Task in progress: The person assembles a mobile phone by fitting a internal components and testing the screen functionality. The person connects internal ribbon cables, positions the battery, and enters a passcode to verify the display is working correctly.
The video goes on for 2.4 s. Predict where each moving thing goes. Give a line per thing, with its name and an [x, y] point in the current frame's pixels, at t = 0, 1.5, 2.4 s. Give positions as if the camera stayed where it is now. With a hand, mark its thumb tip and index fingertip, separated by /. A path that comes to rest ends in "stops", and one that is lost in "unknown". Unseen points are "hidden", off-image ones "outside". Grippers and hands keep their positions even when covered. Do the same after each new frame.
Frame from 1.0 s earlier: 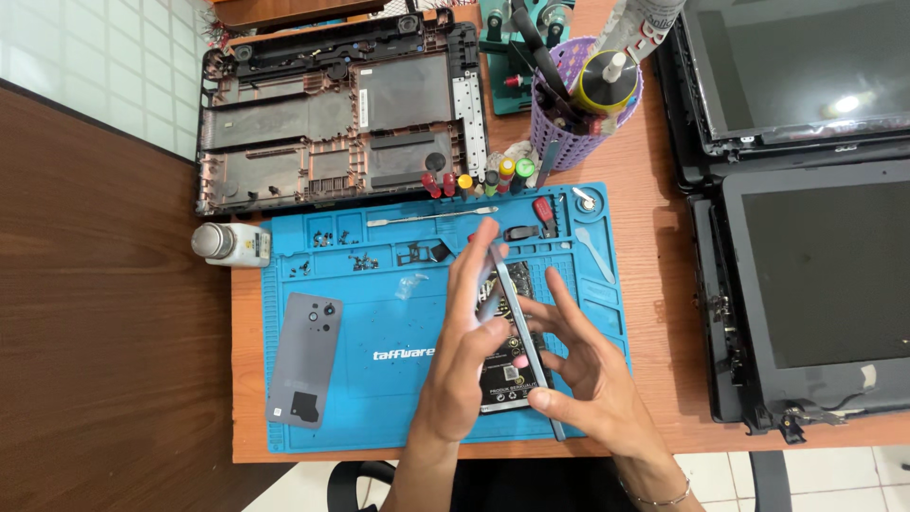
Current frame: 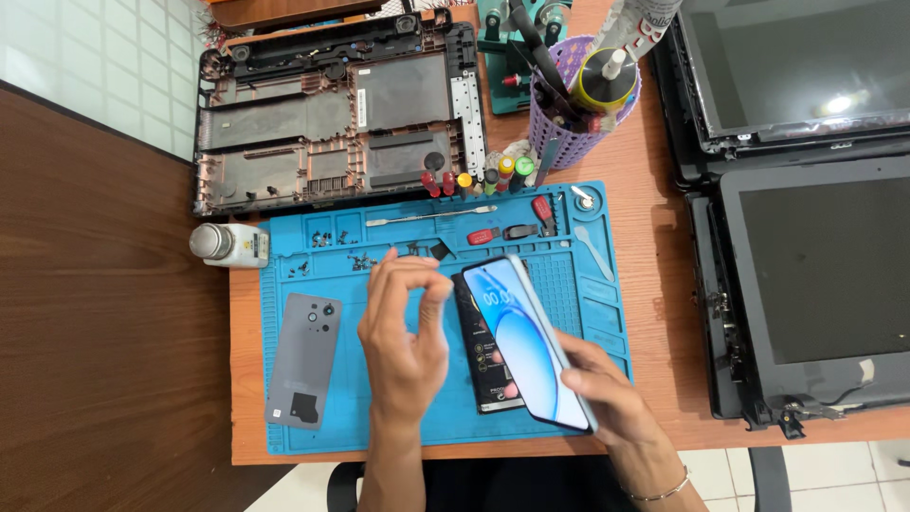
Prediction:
smartphone with open back: [529, 344] [535, 325] [500, 329]
left hand: [446, 279]/[438, 286] [394, 276]/[390, 282] [413, 290]/[393, 296]
right hand: [568, 374]/[512, 326] [574, 302]/[513, 292] [477, 353]/[518, 292]

